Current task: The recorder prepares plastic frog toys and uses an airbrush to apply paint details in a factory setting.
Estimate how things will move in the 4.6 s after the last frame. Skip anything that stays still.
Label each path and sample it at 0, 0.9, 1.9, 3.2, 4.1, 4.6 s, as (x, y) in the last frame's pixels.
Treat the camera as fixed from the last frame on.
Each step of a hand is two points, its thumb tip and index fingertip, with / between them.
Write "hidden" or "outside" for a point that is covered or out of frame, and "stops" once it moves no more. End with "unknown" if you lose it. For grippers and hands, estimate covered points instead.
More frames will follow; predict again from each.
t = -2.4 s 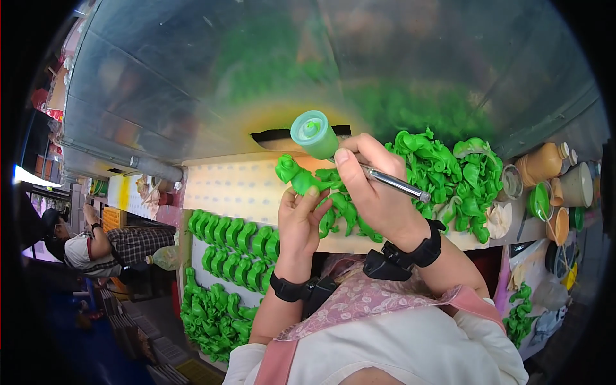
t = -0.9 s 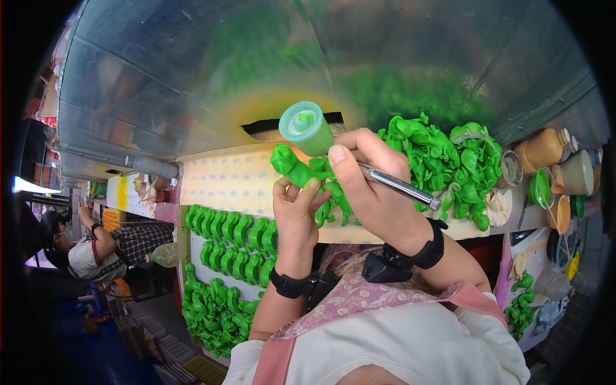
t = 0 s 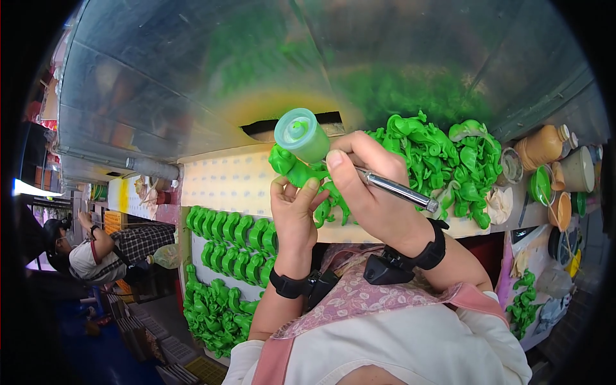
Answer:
silver airbrush with green paint cup: (354, 170) (364, 164) (373, 165) (393, 168) stops
left hand: (313, 180)/(297, 172) (319, 179)/(302, 168) (279, 176)/(311, 166) (280, 177)/(318, 169) stops
right hand: (334, 157)/(339, 161) (344, 147)/(346, 152) (354, 149)/(353, 154) (373, 152)/(370, 154) stops

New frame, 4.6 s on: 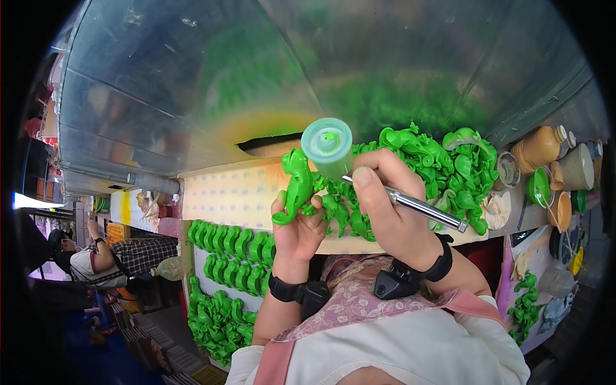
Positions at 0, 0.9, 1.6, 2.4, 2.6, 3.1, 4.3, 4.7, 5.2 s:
silver airbrush with green paint cup: (379, 190) (395, 182) (417, 192) (449, 155) (431, 163) (423, 167) (362, 187) (365, 185) (371, 183)
green plastic frog toy: (298, 185) (299, 184) (319, 179) (309, 200) (285, 224) (252, 241) (211, 270) (174, 270) (196, 259)
left hand: (276, 193)/(312, 182) (279, 191)/(313, 186) (306, 189)/(332, 180) (323, 211)/(313, 201) (303, 234)/(279, 227) (263, 247)/(237, 237) (229, 274)/(209, 258) (191, 272)/(181, 263) (204, 267)/(197, 265)
right hand: (360, 172)/(359, 173) (373, 168)/(371, 170) (402, 177)/(395, 178) (458, 139)/(437, 147) (438, 145)/(421, 157) (427, 150)/(412, 160) (360, 173)/(354, 183) (361, 170)/(357, 180) (367, 168)/(363, 175)

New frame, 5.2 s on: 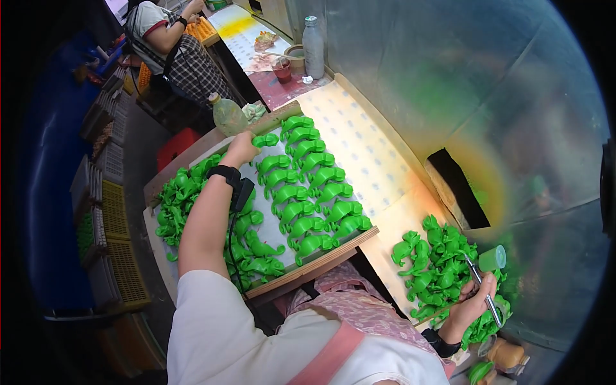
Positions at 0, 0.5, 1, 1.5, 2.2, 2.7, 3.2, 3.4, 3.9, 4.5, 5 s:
silver airbrush with green paint cup: (481, 283) (480, 283) (479, 282) (476, 277) (476, 285) (469, 278) (451, 257) (454, 251) (459, 249) (478, 260) (501, 260)
green plastic frog toy: (266, 141) (270, 146) (270, 152) stops
green plastic frog toy: hidden hidden hidden (203, 167) (223, 155) (224, 159) (389, 247) (420, 266) (451, 270) (453, 265) (443, 234)
left hand: (259, 152)/(254, 142) (261, 157)/(260, 142) (260, 165)/(263, 151) (244, 151)/(245, 136) (232, 171)/(221, 158) (224, 164)/(213, 155) (378, 229)/(388, 219) (413, 237)/(422, 240) (427, 267)/(427, 238) (418, 257)/(417, 233) (425, 249)/(428, 233)
right hand: (492, 276)/(481, 274) (491, 276)/(478, 275) (489, 274)/(476, 274) (486, 268)/(474, 268) (486, 276)/(474, 277) (478, 269)/(468, 268) (456, 253)/(446, 246) (448, 251)/(445, 237) (464, 245)/(451, 242) (477, 259)/(474, 246) (506, 259)/(498, 247)

